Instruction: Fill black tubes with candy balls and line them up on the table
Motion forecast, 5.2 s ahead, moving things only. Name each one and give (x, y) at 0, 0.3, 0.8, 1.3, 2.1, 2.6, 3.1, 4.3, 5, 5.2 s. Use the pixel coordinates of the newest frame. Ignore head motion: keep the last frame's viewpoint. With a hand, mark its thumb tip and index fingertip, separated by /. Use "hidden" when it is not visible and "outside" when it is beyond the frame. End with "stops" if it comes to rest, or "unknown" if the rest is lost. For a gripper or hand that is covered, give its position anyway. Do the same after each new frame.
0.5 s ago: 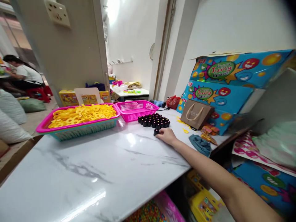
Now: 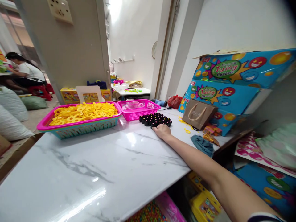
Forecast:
black tube with pink candy: hidden hidden outside outside outside (158, 127) hidden hidden hidden hidden
right hand: (153, 127)/(157, 131) (153, 127)/(156, 132) outside outside outside/(154, 220) (159, 130)/(160, 133) outside outside outside outside

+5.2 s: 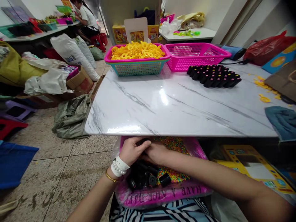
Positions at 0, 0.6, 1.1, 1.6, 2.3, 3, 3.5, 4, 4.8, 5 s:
black tube with pink candy: hidden (166, 151) (170, 158) (176, 154) (179, 155) (202, 130) (199, 80) hidden hidden hidden
black tube with pink candy: (142, 142) (152, 144) (158, 150) (164, 152) (163, 152) (159, 150) (158, 149) (156, 147) (162, 158) (164, 161)
left hand: (150, 143)/(150, 136) (158, 150)/(155, 146) (162, 153)/(159, 146) (167, 157)/(166, 150) (166, 157)/(168, 148) (161, 155)/(163, 147) unknown
right hand: (142, 155)/(140, 147) (169, 157)/(164, 149) (172, 161)/(165, 157) (178, 158)/(172, 152) (184, 160)/(177, 152) (203, 133)/(202, 123) (198, 84)/(198, 87) (192, 101)/(188, 98) (171, 153)/(168, 151) (167, 164)/(161, 161)

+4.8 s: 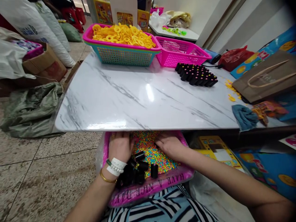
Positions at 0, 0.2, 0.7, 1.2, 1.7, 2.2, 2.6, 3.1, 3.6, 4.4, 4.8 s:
black tube with pink candy: (151, 154) (152, 157) (158, 149) (166, 151) (190, 88) (190, 79) hidden hidden hidden hidden hidden
black tube with yellow candy: hidden hidden (137, 140) (141, 140) (139, 140) (141, 139) (140, 141) (140, 141) (154, 147) (165, 154) (175, 140)
black tube with pink candy: hidden hidden hidden hidden hidden hidden hidden hidden hidden (140, 154) (146, 150)
left hand: (135, 138)/(131, 131) (134, 140)/(131, 132) (137, 143)/(137, 134) (143, 144)/(144, 136) (141, 141)/(141, 135) (141, 141)/(143, 134) (142, 143)/(144, 136) (143, 146)/(144, 138) (155, 153)/(149, 144) (144, 158)/(144, 151) (149, 154)/(151, 148)
right hand: (159, 148)/(156, 146) (156, 159)/(150, 156) (160, 150)/(156, 148) (171, 155)/(164, 148) (189, 91)/(191, 91) (188, 85)/(187, 86) (188, 103)/(186, 102) (186, 99)/(182, 97) (152, 153)/(149, 138) (168, 156)/(160, 151) (176, 146)/(171, 136)

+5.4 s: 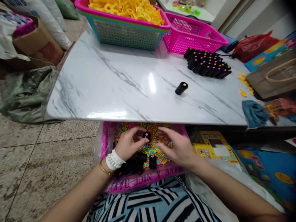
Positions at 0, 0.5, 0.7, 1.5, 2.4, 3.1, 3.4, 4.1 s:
black tube with yellow candy: (181, 88) (181, 88) (181, 88) (181, 88) (181, 88) (181, 88) (181, 88) (176, 78)
black tube with pink candy: (146, 136) (153, 146) (154, 146) (164, 142) (164, 144) (165, 145) (191, 114) (182, 84)
left hand: (149, 140)/(147, 133) (146, 140)/(144, 138) (145, 139)/(144, 138) (149, 147)/(148, 144) (147, 148)/(148, 144) (147, 148)/(148, 145) (146, 147)/(147, 146) (175, 83)/(175, 79)
right hand: (160, 143)/(159, 130) (157, 147)/(153, 145) (157, 151)/(149, 143) (167, 144)/(162, 139) (165, 149)/(160, 141) (167, 150)/(162, 143) (190, 122)/(192, 112) (183, 89)/(184, 88)

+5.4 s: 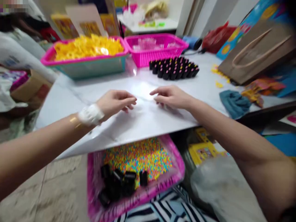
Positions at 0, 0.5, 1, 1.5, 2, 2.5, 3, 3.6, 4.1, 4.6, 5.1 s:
black tube with pink candy: hidden (141, 184) (146, 180) (150, 171) (156, 112) stops
black tube with yellow candy: hidden (131, 178) (133, 174) (140, 173) (139, 172) (142, 167) (140, 184) (144, 178) (161, 150) (165, 111) (165, 111)
black tube with yellow candy: hidden hidden hidden hidden hidden hidden hidden (130, 197) (132, 179) (136, 172) (135, 182)
left hand: (135, 103)/(136, 105) (133, 188)/(128, 181) (137, 179)/(134, 167) (139, 180)/(141, 167) (136, 178)/(141, 171) (138, 173)/(139, 167) (125, 158)/(125, 151) (129, 205)/(137, 189) (133, 184)/(137, 174) (132, 175)/(135, 166) (133, 175)/(134, 181)
right hand: (155, 102)/(150, 99) (140, 192)/(143, 178) (147, 182)/(143, 181) (155, 177)/(147, 170) (158, 120)/(157, 109) (146, 170)/(141, 164) (145, 186)/(136, 183) (148, 177)/(141, 176) (163, 155)/(157, 145) (169, 137)/(167, 129) (142, 191)/(127, 173)

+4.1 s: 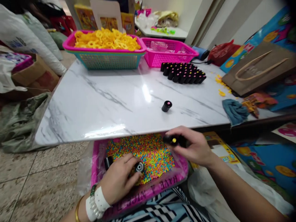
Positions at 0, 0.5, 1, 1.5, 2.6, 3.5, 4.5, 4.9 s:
black tube with pink candy: (166, 106) (166, 106) (166, 106) (166, 106) (166, 106) (166, 106) (153, 67) hidden
black tube with yellow candy: (171, 140) (176, 106) (176, 106) (176, 106) (176, 106) (176, 106) (156, 67) hidden
black tube with yellow candy: (138, 166) (143, 159) (142, 169) (140, 162) (152, 156) (179, 111) (158, 71) hidden
left hand: (139, 171)/(142, 163) (140, 161)/(141, 154) (141, 161)/(140, 169) (141, 166)/(142, 165) (132, 186)/(133, 169) (163, 120)/(156, 105) (153, 73)/(152, 73) (153, 69)/(151, 71)
right hand: (172, 145)/(168, 135) (180, 129)/(180, 121) (148, 178)/(136, 159) (140, 174)/(140, 159) (155, 158)/(149, 153) (178, 117)/(178, 103) (155, 74)/(156, 78) (155, 72)/(157, 76)

